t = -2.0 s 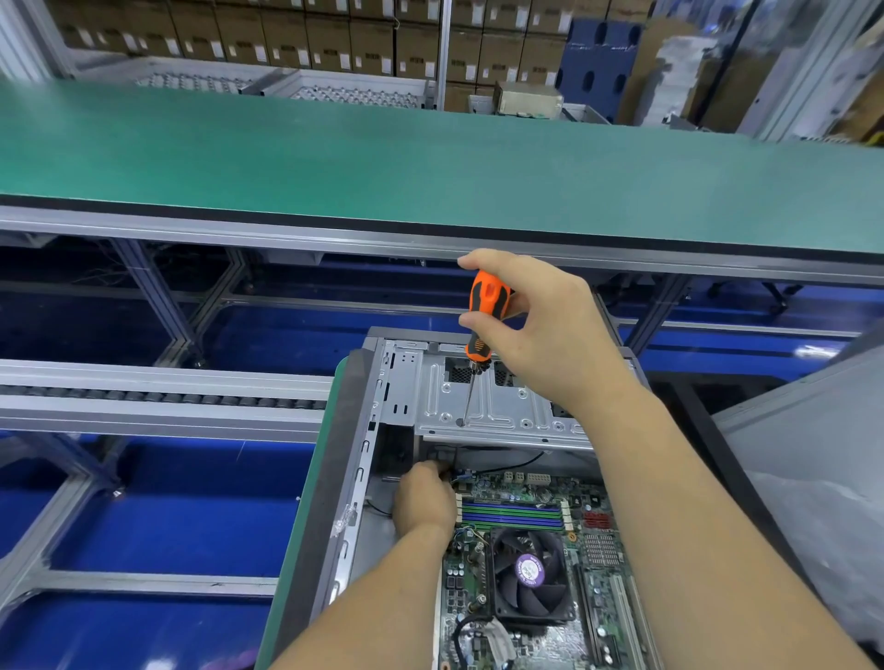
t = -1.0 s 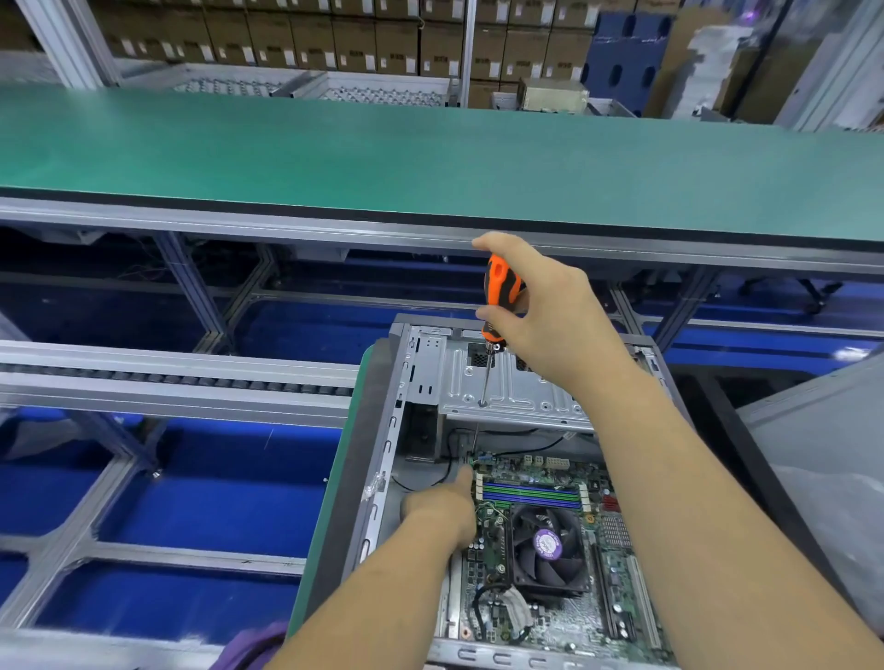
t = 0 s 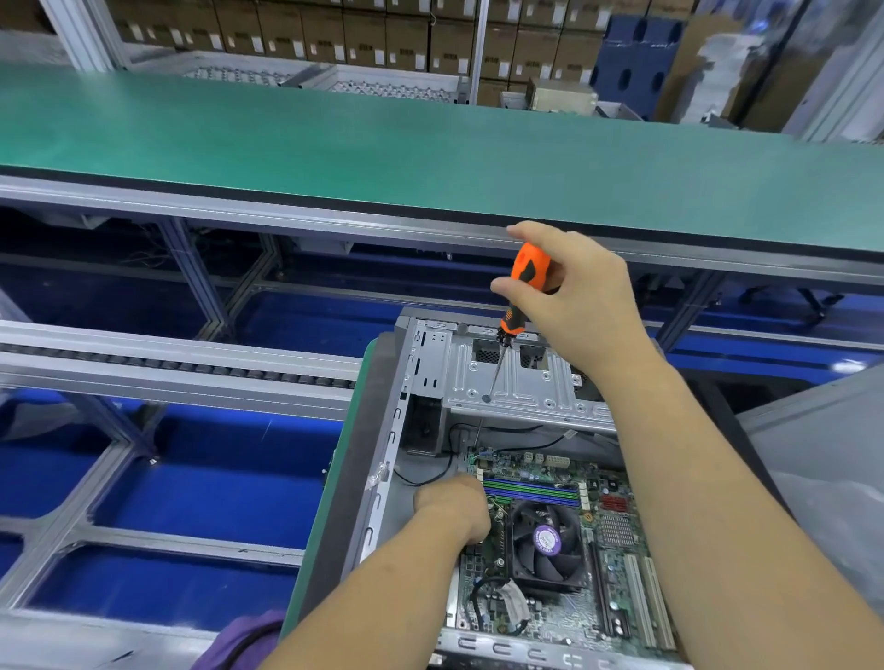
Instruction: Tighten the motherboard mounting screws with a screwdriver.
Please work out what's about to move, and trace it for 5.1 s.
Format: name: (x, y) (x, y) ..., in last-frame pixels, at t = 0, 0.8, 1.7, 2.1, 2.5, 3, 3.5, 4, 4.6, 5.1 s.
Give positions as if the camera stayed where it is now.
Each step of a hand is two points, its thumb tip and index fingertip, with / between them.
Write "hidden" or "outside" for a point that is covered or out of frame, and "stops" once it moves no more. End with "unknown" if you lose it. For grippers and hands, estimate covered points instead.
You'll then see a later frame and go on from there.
left hand: (454, 521)/(457, 486) (459, 517)/(462, 493) (460, 517)/(464, 499) (461, 519)/(464, 499) (462, 516)/(463, 496) (450, 503)/(456, 479) (446, 495)/(468, 443) (441, 493)/(468, 447) (454, 483)/(462, 449) (457, 476)/(470, 446)
right hand: (497, 278)/(506, 227) (487, 290)/(487, 232) (506, 281)/(494, 223) (505, 275)/(506, 220) (504, 270)/(515, 225) (506, 291)/(499, 230) (509, 291)/(506, 226) (506, 294)/(504, 228) (503, 293)/(487, 228) (510, 290)/(494, 228)

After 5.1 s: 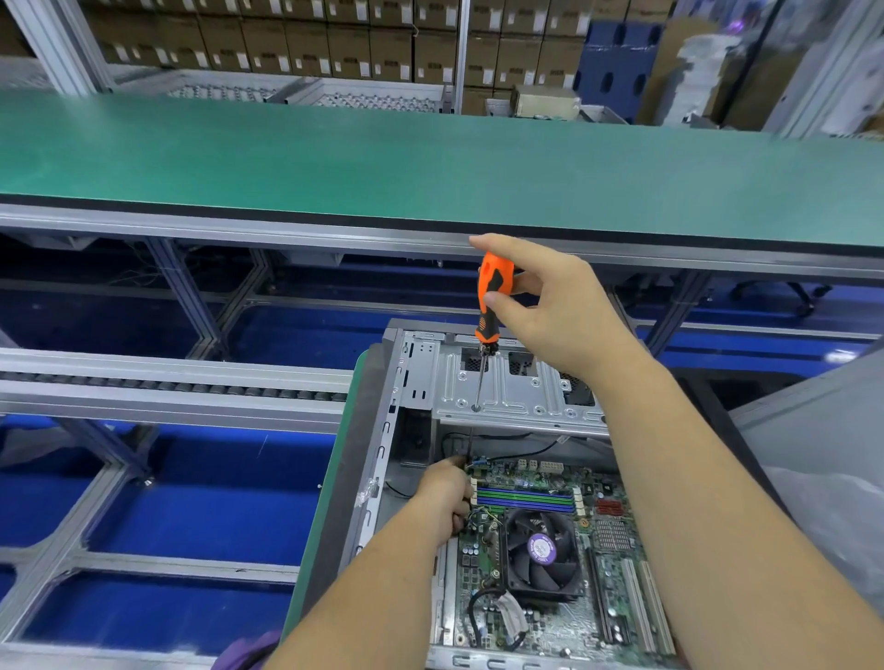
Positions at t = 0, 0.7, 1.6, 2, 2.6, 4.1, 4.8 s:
left hand: (451, 486)/(463, 455) (452, 489)/(463, 461) (466, 386)/(461, 398) (483, 401)/(480, 401) (482, 400)/(483, 408) (479, 401)/(481, 413) (481, 393)/(483, 407)

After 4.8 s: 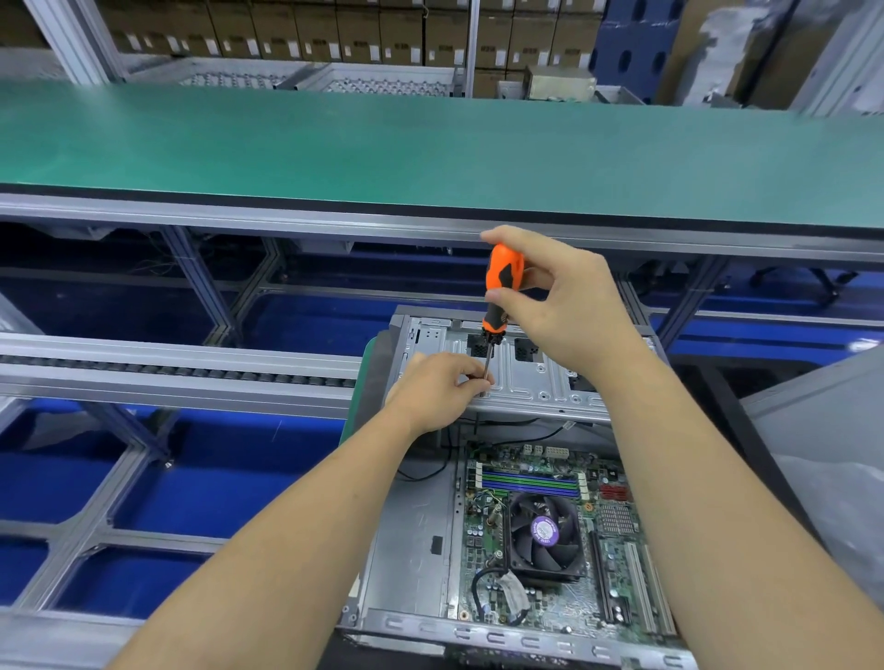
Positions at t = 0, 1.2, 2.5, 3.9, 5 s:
left hand: (486, 379)/(487, 393) (381, 368)/(400, 355) stops
right hand: (494, 295)/(484, 240) (486, 292)/(483, 223) (480, 284)/(480, 212) stops

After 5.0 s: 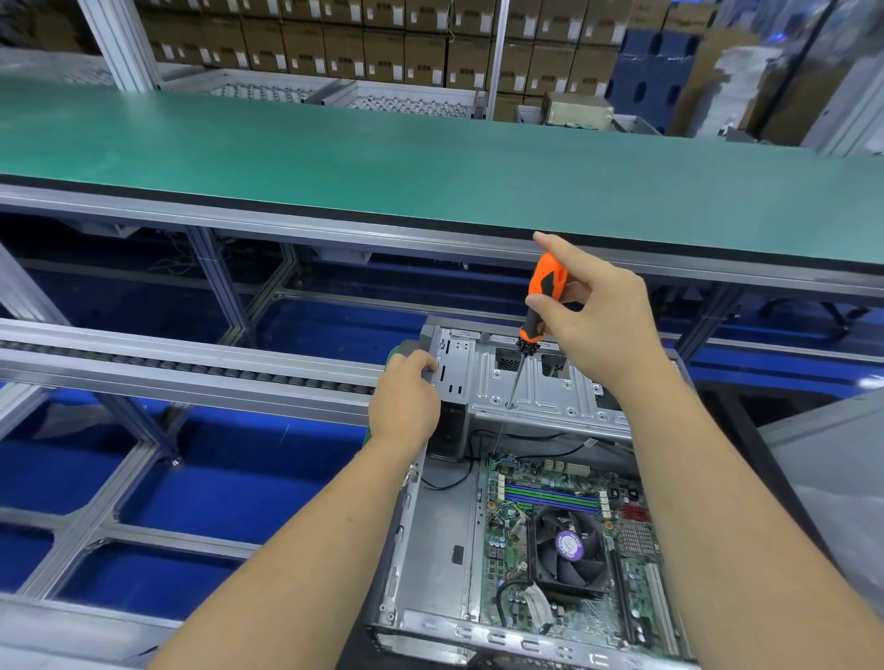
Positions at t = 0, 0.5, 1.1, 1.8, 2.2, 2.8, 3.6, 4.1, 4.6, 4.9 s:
left hand: (413, 382)/(431, 361) (413, 382)/(431, 364) (436, 370)/(442, 355) (514, 397)/(506, 408) (515, 397)/(512, 406) (510, 397)/(512, 404) (513, 399)/(514, 408) stops
right hand: (527, 297)/(534, 230) (528, 298)/(536, 230) (524, 306)/(523, 252) (521, 302)/(522, 249) (513, 298)/(522, 251) (519, 297)/(519, 245) (515, 300)/(522, 236) (513, 297)/(526, 240) (521, 299)/(526, 248) (516, 301)/(510, 245)

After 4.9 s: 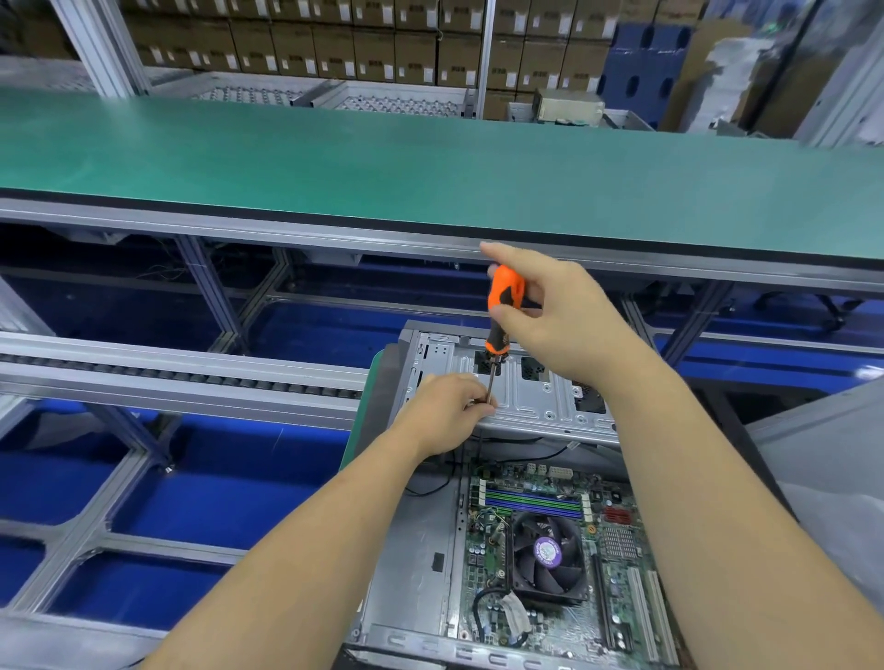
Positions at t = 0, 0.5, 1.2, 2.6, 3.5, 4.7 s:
orange and black long screwdriver: (497, 349) (497, 346) (498, 346) (501, 348) (496, 348) (612, 232)
left hand: (490, 407)/(489, 419) (488, 406)/(489, 420) (492, 405)/(489, 423) (412, 379)/(424, 358) (398, 384)/(401, 388) (493, 367)/(502, 371)
right hand: (482, 307)/(476, 249) (491, 306)/(490, 244) (477, 300)/(490, 251) (504, 324)/(497, 258) (483, 292)/(491, 262) (615, 157)/(698, 8)

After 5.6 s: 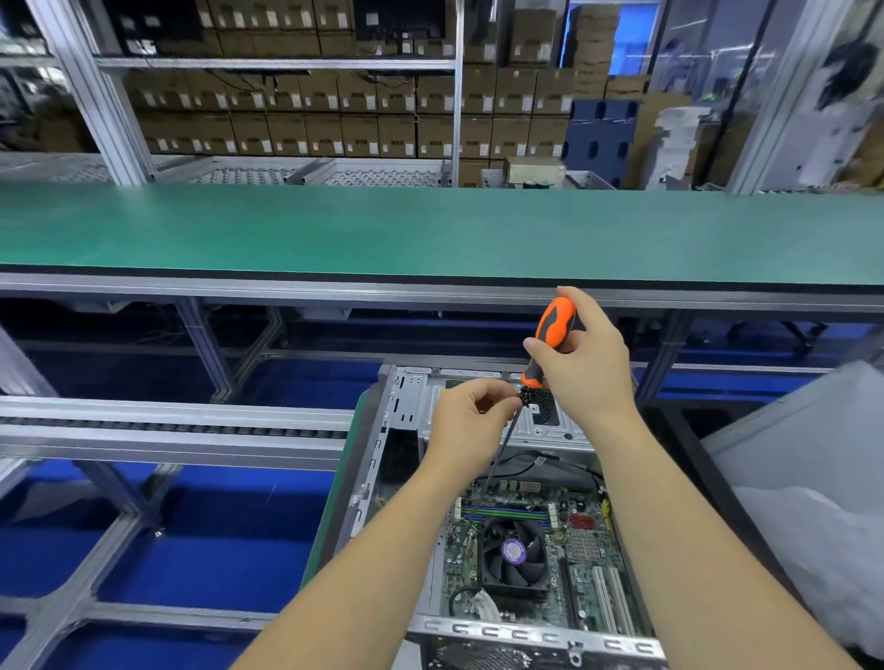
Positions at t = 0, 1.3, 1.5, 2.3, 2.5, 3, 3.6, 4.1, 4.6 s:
orange and black long screwdriver: (530, 383) (573, 369) (582, 374) (590, 376) (588, 378) (595, 374) stops
left hand: (511, 402)/(520, 405) (429, 474)/(445, 466) (437, 508)/(441, 504) (442, 514)/(450, 510) (445, 513)/(451, 510) (444, 512)/(452, 509) stops
right hand: (527, 341)/(553, 292) (584, 337)/(615, 298) (598, 342)/(629, 301) (606, 345)/(643, 306) (608, 347)/(643, 308) (615, 347)/(650, 308) stops

